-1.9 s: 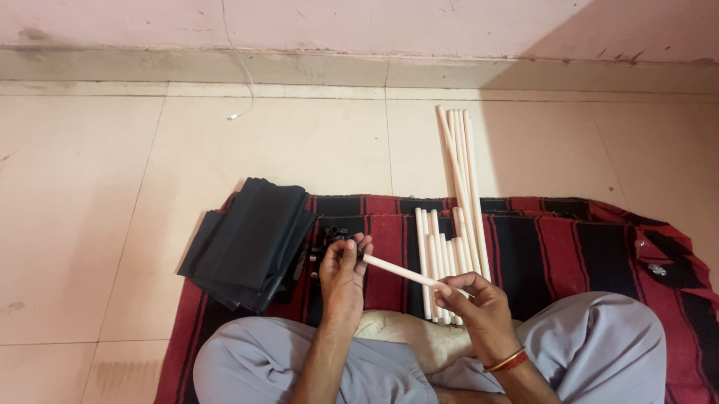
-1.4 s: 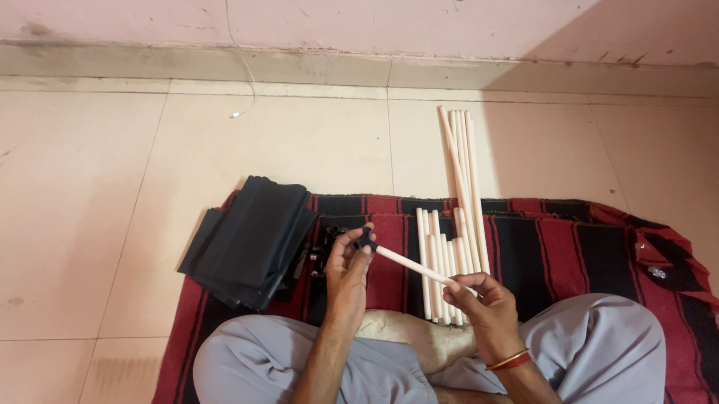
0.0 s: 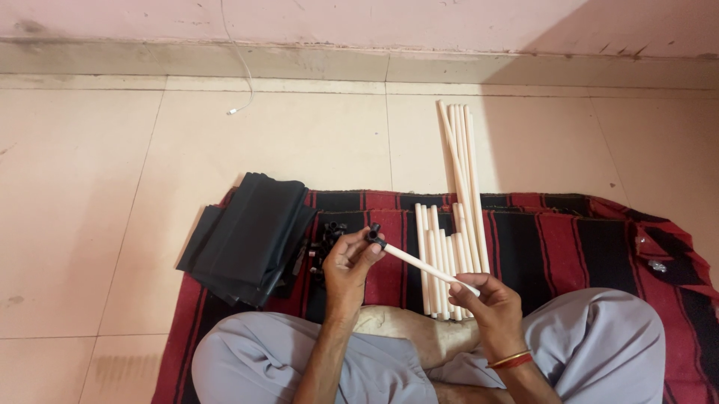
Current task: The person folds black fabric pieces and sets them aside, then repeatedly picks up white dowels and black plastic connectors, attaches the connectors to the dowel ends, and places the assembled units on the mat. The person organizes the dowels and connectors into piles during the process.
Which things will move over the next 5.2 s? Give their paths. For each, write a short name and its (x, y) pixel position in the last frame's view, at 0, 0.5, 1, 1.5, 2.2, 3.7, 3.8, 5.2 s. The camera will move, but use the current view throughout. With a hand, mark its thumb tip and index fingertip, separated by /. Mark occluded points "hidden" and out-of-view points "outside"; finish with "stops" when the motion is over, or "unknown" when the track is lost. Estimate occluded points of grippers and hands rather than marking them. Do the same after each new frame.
short white dowel: (431, 270) (422, 270) (390, 276) (382, 261) stops
black plastic connector: (375, 237) (368, 234) (377, 224) (380, 214) stops
short white dowel: hidden hidden hidden hidden hidden (489, 229) (440, 236) (388, 257)
left hand: (376, 245)/(370, 228) (368, 243)/(363, 226) (371, 248)/(360, 222) (344, 263)/(344, 246) (327, 266)/(334, 249) (328, 269)/(335, 254) (328, 265)/(335, 256) (349, 247)/(344, 244)
right hand: (457, 289)/(458, 279) (445, 289)/(444, 280) (395, 301)/(397, 290) (390, 272)/(398, 261) (468, 245)/(466, 233) (479, 261)/(481, 260) (439, 275)/(445, 264) (390, 284)/(397, 274)

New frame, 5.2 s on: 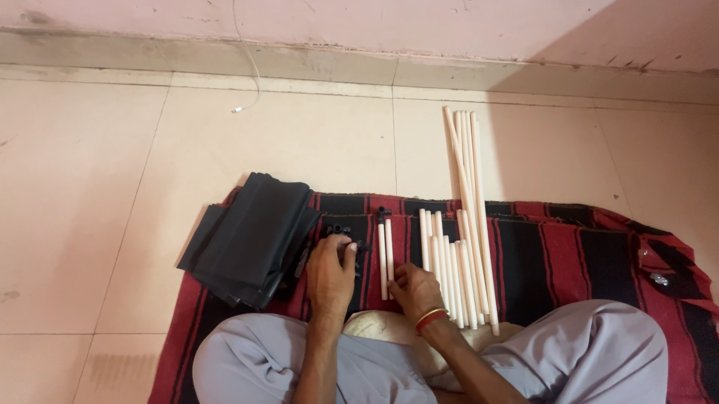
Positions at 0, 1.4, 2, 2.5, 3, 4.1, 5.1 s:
short white dowel: (390, 257) (382, 279) (390, 274) (406, 272) (409, 272) (408, 265) (400, 261)
black plastic connector: hidden (358, 239) (361, 235) (369, 240) (374, 239) (409, 217) (401, 213)
left hand: (352, 245)/(347, 241) (347, 235)/(354, 231) (361, 239)/(361, 216) (368, 242)/(366, 219) (373, 244)/(371, 226) (344, 267)/(334, 246) (332, 263)/(331, 250)
right hand: (391, 283)/(398, 274) (394, 317)/(391, 303) (406, 308)/(404, 294) (426, 297)/(424, 280) (428, 296)/(430, 282) (407, 279)/(407, 275) (451, 251)/(453, 233)

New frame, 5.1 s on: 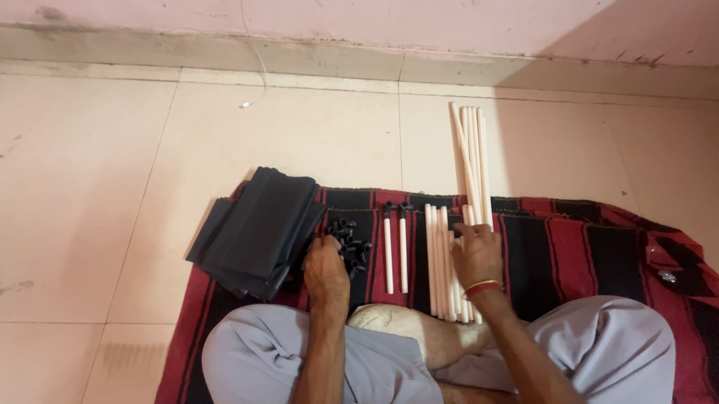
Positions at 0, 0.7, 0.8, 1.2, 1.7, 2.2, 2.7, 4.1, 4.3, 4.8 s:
short white dowel: hidden (472, 273) (451, 237) (406, 243) (403, 252) (403, 251) (403, 252) (410, 253) (402, 251) (396, 247)
black connector with red sticker: hidden (356, 234) (363, 226) (361, 217) (359, 215) (361, 217) (365, 219) (410, 206) (401, 205) (398, 202)
left hand: (336, 256)/(335, 244) (347, 230)/(350, 231) (351, 228)/(355, 226) (353, 227)/(350, 220) (347, 223)/(348, 215) (346, 222)/(354, 216) (350, 223)/(357, 217) (348, 244)/(349, 231) (340, 249)/(345, 235) (336, 249)/(340, 232)
right hand: (453, 246)/(456, 228) (475, 256)/(475, 244) (478, 244)/(477, 236) (436, 277)/(430, 268) (432, 286)/(428, 278) (433, 286)/(430, 279) (430, 287)/(429, 279) (411, 277)/(412, 271) (403, 274)/(405, 267) (447, 252)/(443, 236)

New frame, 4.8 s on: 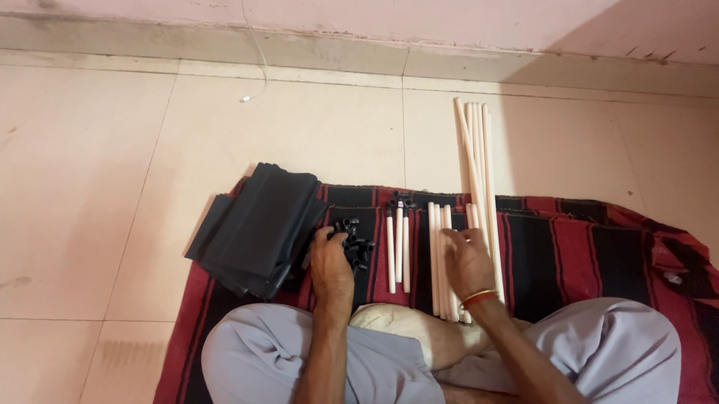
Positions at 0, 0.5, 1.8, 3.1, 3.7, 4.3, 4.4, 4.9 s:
short white dowel: hidden hidden (407, 232) (403, 246) (394, 262) (400, 253) stops
black plastic connector: hidden hidden (344, 217) (359, 218) (368, 219) (402, 202) stops
left hand: (338, 248)/(342, 230) (335, 250)/(339, 236) (355, 226)/(338, 202) (344, 218)/(354, 223) (355, 220)/(363, 216) (347, 254)/(346, 238) (345, 256)/(346, 241) (343, 237)/(339, 235)
right hand: (451, 250)/(447, 234) (476, 250)/(470, 233) (430, 271)/(427, 265) (438, 273)/(434, 267) (411, 297)/(404, 288) (408, 274)/(408, 267) (423, 264)/(423, 254) (465, 254)/(468, 238)

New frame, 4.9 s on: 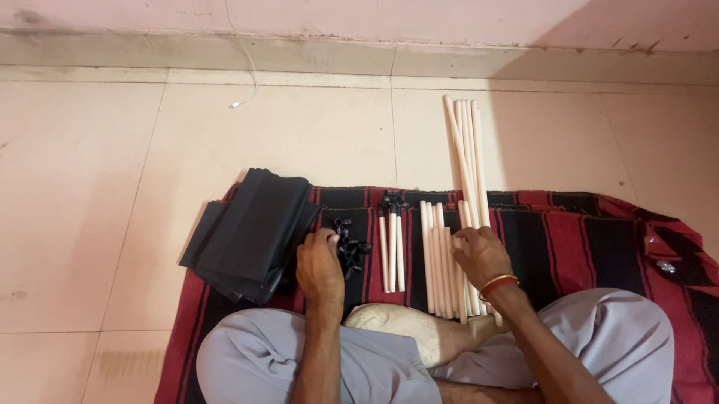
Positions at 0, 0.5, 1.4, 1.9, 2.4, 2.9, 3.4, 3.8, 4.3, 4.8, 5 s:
short white dowel: (393, 252) (393, 252) (393, 252) (393, 252) (393, 252) (393, 252) (393, 261) (379, 250) (377, 246) (376, 242) (364, 269)
black plastic connector: (392, 202) (392, 202) (392, 202) (392, 202) (392, 202) (392, 202) (389, 206) (392, 208) (391, 206) (387, 208) (374, 212)
short white dowel: hidden (424, 203) (396, 240) (401, 239) (416, 240) (411, 257) stops
black plastic connector: (334, 237) (358, 224) (353, 215) (360, 216) (408, 190) (417, 205) stops
left hand: (335, 237)/(331, 235) (355, 231)/(351, 223) (343, 222)/(342, 214) (352, 226)/(350, 213) (347, 226)/(338, 204) (359, 252)/(356, 235) (389, 243)/(383, 232) (384, 238)/(392, 256) (382, 234)/(384, 244) (381, 235)/(383, 243) (371, 225)/(373, 239)
right hand: (458, 250)/(460, 235) (456, 232)/(453, 231) (431, 262)/(425, 256) (434, 263)/(429, 257) (416, 267)/(417, 261) (404, 236)/(412, 213) (399, 211)/(403, 205) (399, 215)/(406, 211) (398, 216)/(399, 198) (394, 212)/(390, 202) (383, 209)/(378, 200)

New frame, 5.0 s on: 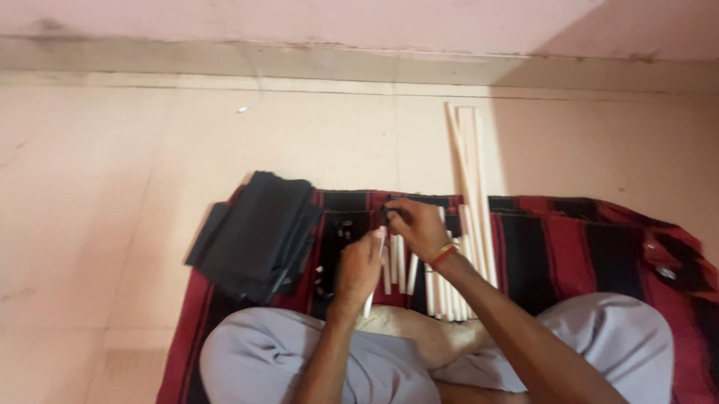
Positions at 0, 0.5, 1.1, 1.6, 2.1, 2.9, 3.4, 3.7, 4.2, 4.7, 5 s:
short white dowel: (374, 272) (388, 262) stops
short white dowel: hidden hidden (466, 286) (455, 251) (417, 237) (422, 239) (426, 239) (409, 253) (424, 247) (417, 232) (417, 232)
black plastic connector: hidden hidden (356, 229) (366, 216) (360, 221) (377, 218) (381, 219) (374, 220) (420, 199) stops
black plastic connector: hidden hidden hidden hidden hidden hidden hidden hidden (362, 255) (388, 262) (407, 259)
left hand: (381, 228)/(383, 243) (358, 252)/(360, 244) (354, 233)/(354, 224) (366, 228)/(362, 219) (348, 223)/(357, 224) (360, 222)/(371, 209) (366, 222)/(376, 211) (358, 221)/(366, 211) (367, 264)/(361, 248) (393, 268)/(391, 255) (409, 268)/(409, 250)
right hand: (393, 213)/(389, 204) (442, 217)/(438, 206) (464, 255)/(473, 241) (488, 238)/(487, 245) (460, 254)/(448, 249) (463, 253)/(451, 251) (467, 251)/(455, 263) (441, 279)/(431, 283) (418, 276)/(423, 277) (411, 273)/(409, 259) (417, 268)/(414, 257)

